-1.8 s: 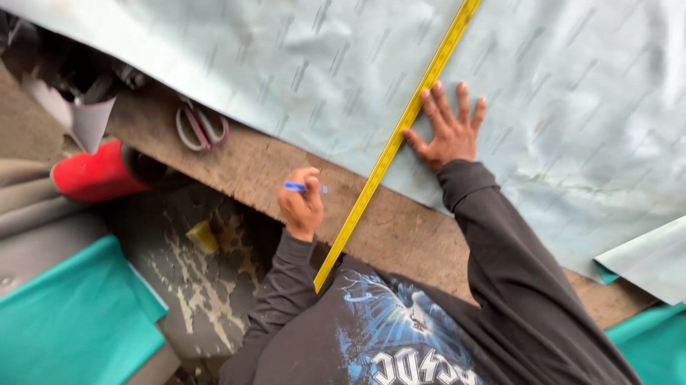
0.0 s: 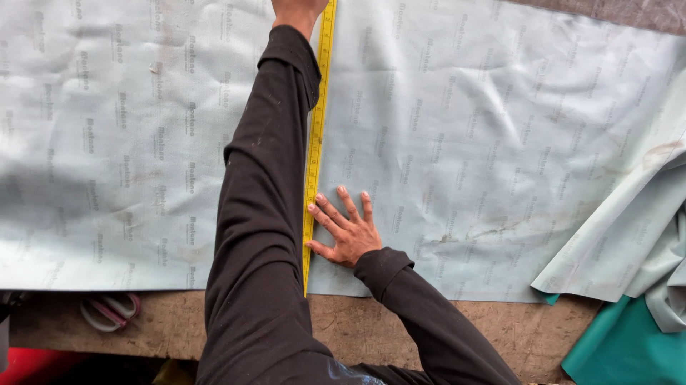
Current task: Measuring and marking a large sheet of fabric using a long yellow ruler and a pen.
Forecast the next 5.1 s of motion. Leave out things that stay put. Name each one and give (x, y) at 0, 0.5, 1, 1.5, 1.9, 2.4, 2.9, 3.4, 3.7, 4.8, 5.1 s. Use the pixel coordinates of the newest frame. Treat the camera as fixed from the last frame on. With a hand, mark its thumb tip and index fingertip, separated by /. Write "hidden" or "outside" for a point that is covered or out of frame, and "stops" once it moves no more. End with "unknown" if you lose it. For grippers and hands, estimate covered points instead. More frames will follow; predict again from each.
long yellow ruler: (316, 150) (320, 200) (471, 219) (500, 246) (445, 251) (457, 254) (444, 279) (431, 286) (407, 287) (390, 283) (390, 278)
blue pen: hidden (280, 346) (383, 332) (335, 318) (285, 279) outside outside outside (162, 222) (399, 227) (397, 221)
large pale blue fabric sheet: (375, 144) (375, 144) (375, 144) (375, 144) (375, 144) (352, 146) (365, 180) (346, 183) (365, 178) stops
left hand: outside (287, 345)/(282, 350) (380, 348)/(372, 341) (324, 331)/(333, 318) (274, 292)/(280, 281) outside/(13, 275) outside outside (170, 234)/(170, 231) (400, 233)/(399, 215) (398, 230)/(400, 207)
right hand: (306, 243)/(307, 206) (310, 254)/(316, 214) (451, 210)/(477, 186) (478, 259)/(506, 246) (428, 306)/(449, 294) (433, 317)/(444, 323) (426, 326)/(436, 327) (414, 344)/(424, 341) (397, 333)/(411, 331) (376, 334)/(390, 332) (373, 329)/(389, 332)

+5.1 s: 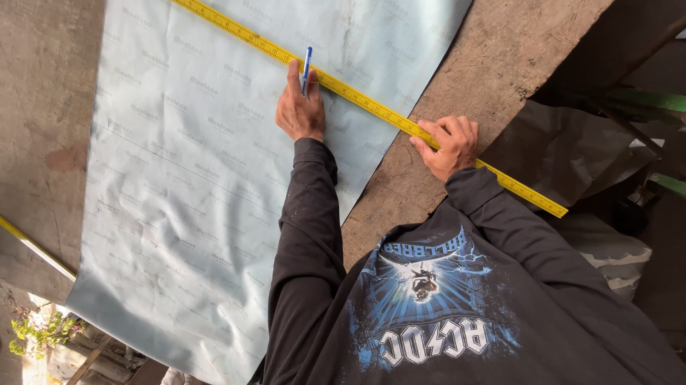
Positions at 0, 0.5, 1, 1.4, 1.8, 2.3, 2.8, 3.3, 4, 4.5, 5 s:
long yellow ruler: (361, 101) (363, 101) (359, 99) (358, 100) (352, 97) (345, 98) (326, 84) (338, 86) (341, 89) (332, 87) (342, 79)
blue pen: (305, 71) (306, 72) (307, 73) (307, 75) (284, 88) (255, 62) (147, 29) outside outside outside (173, 284)
left hand: (313, 74)/(294, 62) (313, 72)/(290, 60) (313, 74)/(290, 61) (313, 74)/(291, 63) (286, 81)/(283, 72) (268, 80)/(278, 77) (155, 25)/(178, 44) outside outside outside (181, 281)/(183, 282)

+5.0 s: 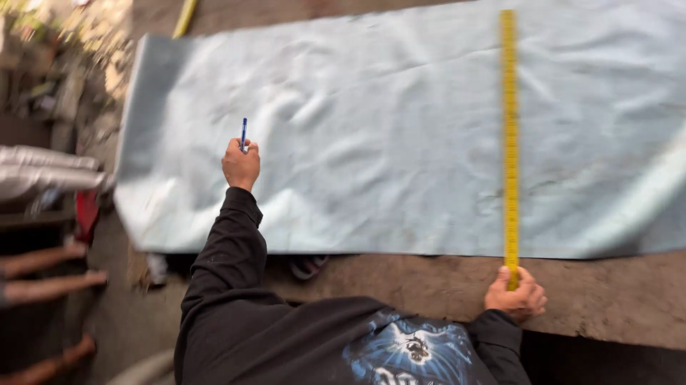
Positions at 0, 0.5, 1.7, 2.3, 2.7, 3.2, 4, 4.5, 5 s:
long yellow ruler: (511, 198) (536, 201) (557, 297) (581, 282) (661, 272) (666, 222) (681, 223) outside (682, 229)
blue pen: (243, 136) (228, 191) (225, 163) (360, 216) (487, 248) (525, 247) stops
large pale blue fabric sheet: (493, 134) (493, 134) (471, 134) (447, 133) (479, 125) stops
left hand: (250, 142)/(248, 143) (233, 192)/(221, 189) (225, 171)/(222, 178) (360, 218)/(355, 211) (486, 252)/(482, 240) (523, 243)/(522, 237) stops
right hand: (506, 264)/(518, 269) (524, 282)/(532, 291) (542, 351)/(547, 358) (574, 329)/(587, 335) (657, 307)/(669, 310) (663, 279)/(679, 282) (677, 251)/outside (684, 251)/outside (675, 255)/outside

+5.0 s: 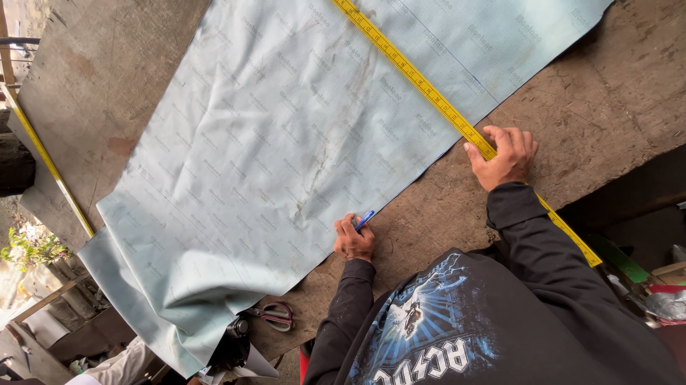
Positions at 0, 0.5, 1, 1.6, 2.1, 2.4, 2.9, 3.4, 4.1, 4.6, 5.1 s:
long yellow ruler: (454, 118) (435, 99) (430, 93) (428, 91) (428, 91) (429, 94) (434, 97) (442, 103) (461, 121) (462, 124) (456, 119)
right hand: (465, 145)/(485, 133) (471, 147)/(485, 136) (472, 150)/(487, 140) (474, 157)/(487, 141) (477, 158)/(486, 141) (477, 158)/(486, 141) (477, 157)/(486, 140) (478, 155)/(486, 139) (481, 154)/(486, 138) (477, 150)/(485, 139) (491, 138)/(490, 134)

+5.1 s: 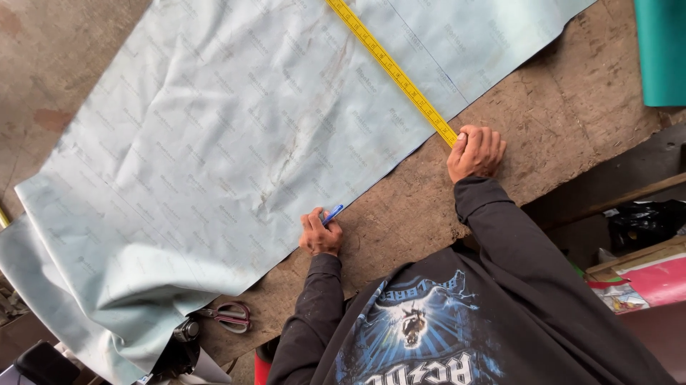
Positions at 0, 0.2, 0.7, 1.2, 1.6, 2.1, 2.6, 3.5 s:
long yellow ruler: (431, 114) (428, 110) (422, 104) (423, 106) (418, 103) (422, 103) (418, 103) (412, 102)
blue pen: (331, 215) (330, 215) (331, 216) (331, 216) (330, 218) (332, 216) (331, 217) (259, 143)
left hand: (326, 213)/(321, 210) (326, 213)/(321, 209) (325, 212)/(321, 208) (325, 212)/(321, 208) (326, 214)/(322, 211) (325, 214)/(322, 212) (326, 214)/(322, 212) (272, 132)/(286, 141)
right hand: (463, 135)/(462, 132) (462, 134)/(461, 133) (461, 133)/(461, 134) (462, 132)/(462, 134) (461, 137)/(462, 139) (444, 140)/(461, 140) (441, 140)/(460, 140) (438, 144)/(457, 146)

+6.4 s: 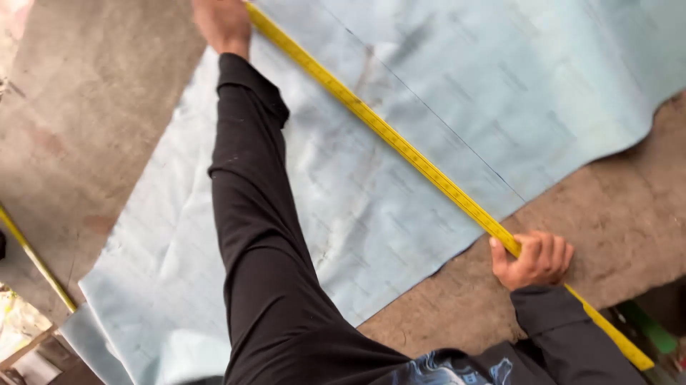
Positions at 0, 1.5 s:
long yellow ruler: (445, 185) (403, 164)
left hand: outside (422, 338)/(409, 320)
right hand: (492, 242)/(518, 243) (461, 239)/(477, 241)

